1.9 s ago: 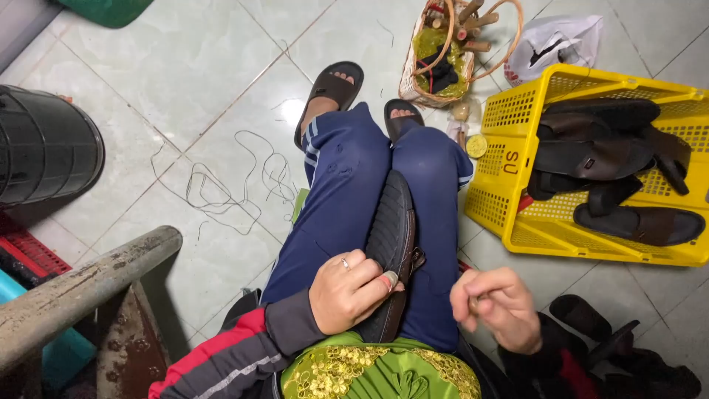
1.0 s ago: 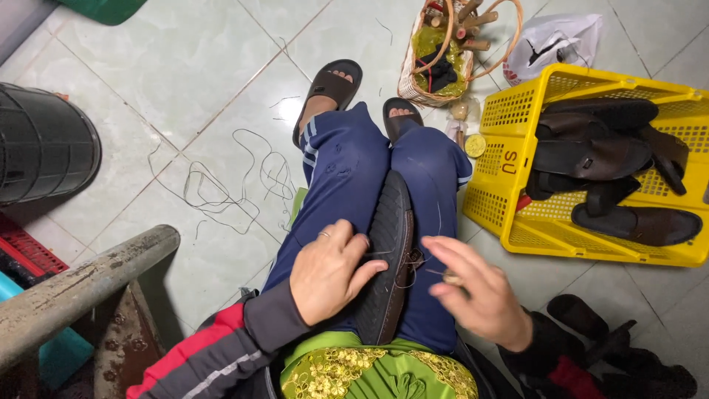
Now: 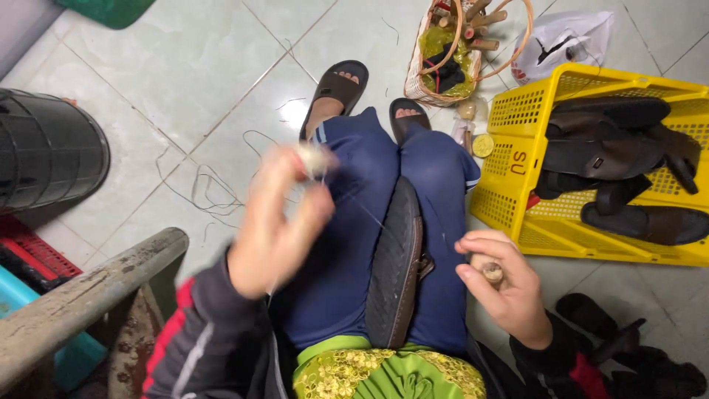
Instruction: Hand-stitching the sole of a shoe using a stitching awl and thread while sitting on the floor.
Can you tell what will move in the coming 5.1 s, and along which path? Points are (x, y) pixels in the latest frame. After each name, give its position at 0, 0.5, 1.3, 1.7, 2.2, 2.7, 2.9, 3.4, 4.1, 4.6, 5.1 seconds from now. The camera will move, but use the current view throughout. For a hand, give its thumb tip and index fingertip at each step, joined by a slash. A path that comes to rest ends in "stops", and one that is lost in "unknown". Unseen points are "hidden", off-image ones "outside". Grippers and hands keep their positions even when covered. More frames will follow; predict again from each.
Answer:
dark sandal with ribbed black sole: (395, 264) (395, 264) (387, 262) (381, 267) (376, 267) (375, 260) (378, 262) (380, 261) (385, 259) (390, 273) (384, 256)
wooden-handled stitching awl: (487, 268) (488, 286) (442, 263) (444, 264) (433, 273) (425, 266) (431, 266) (423, 261) (431, 262) (498, 283) (429, 273)
thin stitching thread: (363, 211) hidden hidden hidden (427, 249) hidden hidden hidden (385, 246) (438, 268) (410, 262)
right hand: (462, 274)/(462, 247) (462, 280)/(459, 270) (441, 274)/(420, 246) (444, 278)/(415, 251) (429, 282)/(414, 253) (424, 280)/(421, 253) (436, 281)/(419, 250) (420, 270)/(418, 249) (419, 271)/(422, 248) (510, 299)/(476, 260) (438, 285)/(427, 273)

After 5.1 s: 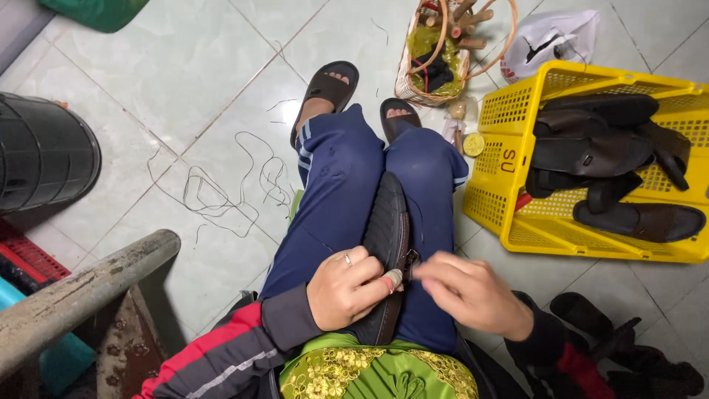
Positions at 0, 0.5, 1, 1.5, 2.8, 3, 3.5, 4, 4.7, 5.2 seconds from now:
dark sandal with ribbed black sole: (385, 255) (386, 255) (389, 252) (388, 256) (414, 239) (401, 258) (397, 242) (406, 242) (398, 243) (391, 246)
wooden-handled stitching awl: (430, 273) (426, 263) (592, 270) (454, 292) (456, 263) (433, 274) (457, 272) (481, 270) (448, 260) (439, 259)
thin stitching thread: (411, 262) (412, 264) (414, 262) (412, 248) (328, 223) stops
left hand: (398, 281)/(398, 273) (396, 284)/(393, 276) (397, 286)/(387, 254) (381, 221)/(404, 240) (431, 253)/(434, 218) (432, 266)/(431, 226) (436, 311)/(435, 252) (430, 265)/(415, 204) (408, 279)/(398, 210) (400, 278)/(399, 212)
right hand: (439, 284)/(428, 272) (434, 272)/(425, 254) (586, 279)/(570, 242) (435, 288)/(428, 277) (431, 271)/(426, 235) (422, 268)/(418, 230) (415, 276)/(421, 250) (460, 261)/(456, 250) (439, 264)/(415, 238) (435, 266)/(408, 241)

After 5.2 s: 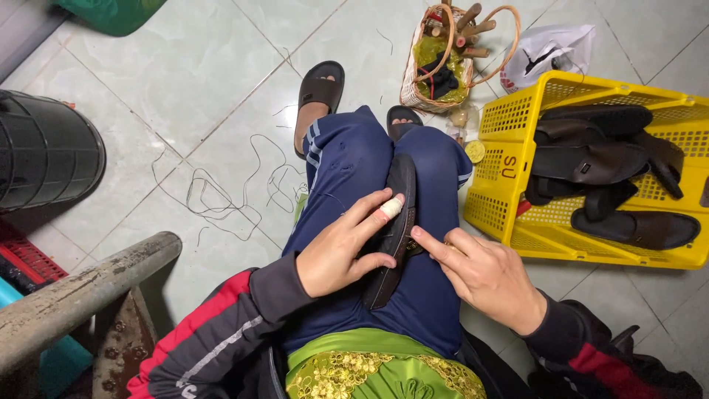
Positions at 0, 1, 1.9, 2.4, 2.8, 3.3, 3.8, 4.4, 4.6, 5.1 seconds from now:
dark sandal with ribbed black sole: (393, 231) (386, 228) (395, 229) (406, 236) (406, 222) (400, 226) (400, 223) (397, 225) (398, 225) (393, 244)
wooden-handled stitching awl: (441, 246) (431, 243) (438, 248) (441, 250) (503, 265) (431, 250) (481, 288) (472, 286) (512, 257) (452, 280)
thin stitching thread: (330, 209) (330, 209) (387, 244) (409, 232) (449, 245) (415, 250) (420, 246) (417, 249) (426, 238) (411, 243)
left hand: (401, 266)/(401, 198) (406, 261)/(408, 191) (386, 257)/(375, 256) (398, 248)/(397, 220) (417, 255)/(435, 223) (406, 265)/(407, 260) (401, 256)/(403, 254) (404, 261)/(401, 257) (403, 264)/(391, 227) (382, 214)/(402, 234)
right hand: (437, 253)/(409, 228) (430, 257)/(427, 232) (428, 253)/(431, 233) (430, 255)/(431, 237) (493, 277)/(462, 242) (440, 254)/(423, 238) (468, 285)/(462, 270) (461, 285)/(453, 270) (511, 262)/(502, 238) (429, 280)/(421, 272)

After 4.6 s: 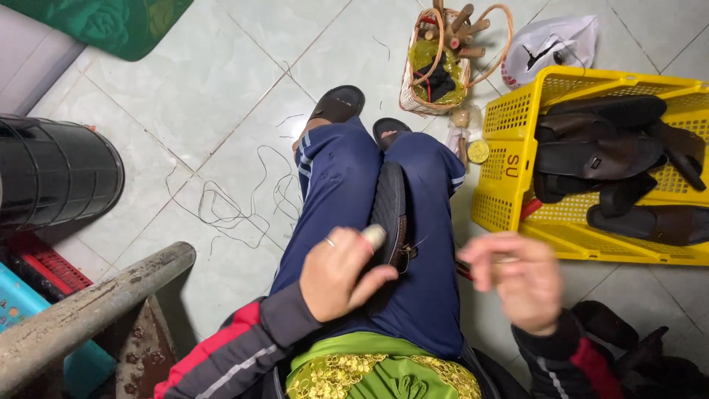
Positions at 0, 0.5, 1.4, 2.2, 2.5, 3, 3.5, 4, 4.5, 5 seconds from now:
dark sandal with ribbed black sole: (389, 233) (381, 251) (375, 224) (380, 242) (378, 242) (374, 246) (376, 256) (368, 241) stops
wooden-handled stitching awl: (498, 259) (446, 284) (424, 249) (427, 251) (421, 250) (429, 245) (439, 264) (422, 249) (431, 253) (441, 250)
thin stitching thread: (417, 244) (400, 249) hidden hidden hidden hidden hidden (371, 243) stops
left hand: (395, 270)/(382, 235) (369, 223)/(391, 241) (394, 251)/(361, 188) (400, 268)/(378, 208) (399, 268)/(379, 210) (395, 272)/(377, 212) (390, 277)/(392, 215) (399, 270)/(387, 220) (391, 274)/(381, 223) (391, 273)/(383, 221)
right hand: (499, 264)/(488, 241) (423, 285)/(415, 278) (407, 253)/(410, 217) (431, 251)/(404, 230) (425, 251)/(396, 229) (427, 252)/(395, 230) (435, 270)/(410, 241) (424, 254)/(415, 232) (434, 255)/(404, 234) (437, 256)/(404, 235)

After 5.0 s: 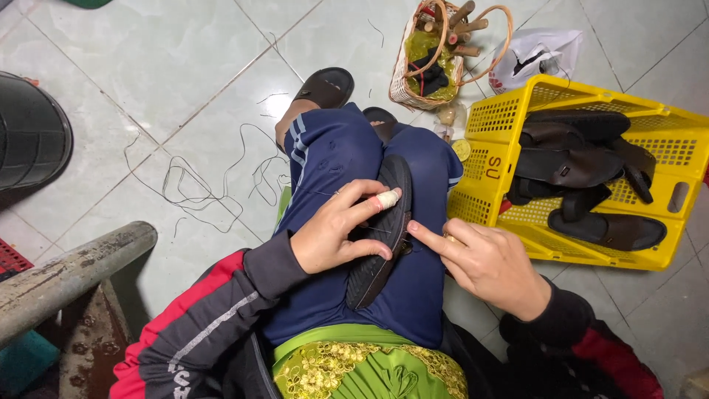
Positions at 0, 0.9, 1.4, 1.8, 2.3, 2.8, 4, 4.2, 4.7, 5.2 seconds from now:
dark sandal with ribbed black sole: (382, 231) (391, 214) (396, 222) (407, 212) (404, 214) (396, 221) (404, 219) (398, 223) (387, 224) (382, 227)
wooden-handled stitching awl: (448, 239) (431, 227) (431, 231) (477, 245) (442, 233) (531, 239) (460, 232) (456, 240) (436, 225) (449, 230)
thin stitching thread: (377, 231) (389, 220) (397, 212) (425, 222) (422, 235) (416, 236) hidden hidden hidden hidden
left hand: (396, 261)/(390, 207) (396, 236)/(376, 221) (395, 226)/(396, 206) (425, 242)/(415, 215) (416, 248)/(404, 255) (404, 249)/(381, 213) (423, 253)/(415, 184) (415, 247)/(398, 194) (399, 247)/(378, 217) (390, 244)/(384, 194)
right hand: (442, 246)/(409, 222) (422, 233)/(426, 217) (426, 236)/(425, 217) (476, 254)/(444, 219) (450, 243)/(432, 225) (532, 236)/(519, 212) (457, 239)/(454, 208) (446, 245)/(429, 215) (431, 229)/(397, 208) (445, 236)/(408, 208)

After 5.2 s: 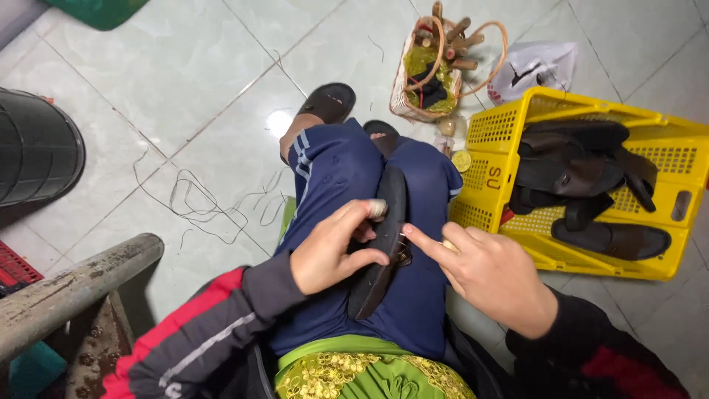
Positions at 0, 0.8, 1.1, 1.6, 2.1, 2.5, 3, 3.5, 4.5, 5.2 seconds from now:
dark sandal with ribbed black sole: (381, 242) (401, 228) (394, 237) (390, 228) (398, 236) (391, 233) (390, 233) (391, 230) (388, 241) (388, 241)
wooden-handled stitching awl: (448, 245) (435, 240) (431, 240) (490, 249) (440, 272) (454, 257) (424, 242) (440, 248) (448, 277) (453, 238)
thin stitching thread: hidden (403, 252) (412, 245) (427, 235) (415, 260) (410, 250) (406, 246) (411, 246) (406, 248) (387, 209)
left hand: (389, 259)/(383, 210) (394, 274)/(387, 271) (394, 236)/(395, 215) (405, 251)/(409, 214) (409, 262)/(407, 259) (398, 256)/(394, 255) (397, 252)/(384, 255) (400, 252)/(392, 255) (380, 221)/(397, 236) (370, 201)/(371, 164)
right hand: (443, 251)/(407, 224) (432, 249)/(437, 234) (429, 251)/(434, 233) (493, 259)/(460, 225) (443, 276)/(436, 263) (449, 262)/(445, 245) (429, 247)/(419, 235) (437, 256)/(431, 238) (428, 277)/(421, 265) (445, 245)/(427, 215)

